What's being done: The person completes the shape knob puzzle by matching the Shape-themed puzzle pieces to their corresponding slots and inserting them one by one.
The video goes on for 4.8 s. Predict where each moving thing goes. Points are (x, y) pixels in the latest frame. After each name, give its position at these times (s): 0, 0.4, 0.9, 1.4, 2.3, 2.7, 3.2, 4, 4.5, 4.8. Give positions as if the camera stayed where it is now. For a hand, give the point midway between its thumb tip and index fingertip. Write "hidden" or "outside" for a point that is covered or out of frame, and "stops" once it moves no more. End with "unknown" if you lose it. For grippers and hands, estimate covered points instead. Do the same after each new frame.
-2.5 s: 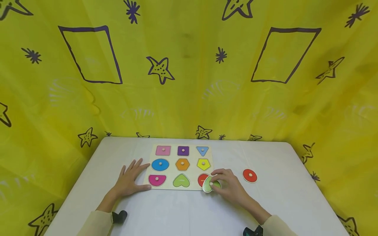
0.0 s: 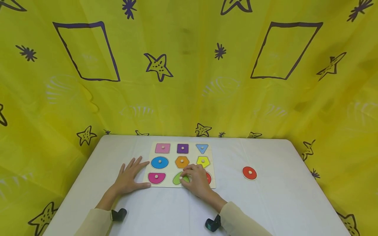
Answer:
right hand: (183, 179) (183, 180) (195, 174) (213, 169) (245, 167) (252, 168) (252, 172) stops

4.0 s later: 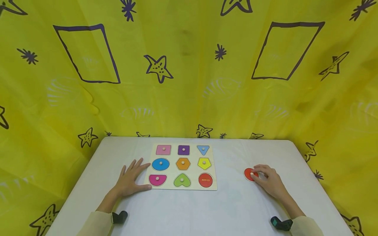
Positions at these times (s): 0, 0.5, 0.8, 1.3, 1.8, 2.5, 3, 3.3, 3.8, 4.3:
red circle puzzle piece: (252, 174) (251, 174) (251, 175) (248, 167) (238, 165) (218, 170) (209, 177) (206, 179) stops
right hand: (254, 175) (254, 175) (254, 174) (251, 167) (242, 165) (221, 170) (211, 177) (209, 179) stops

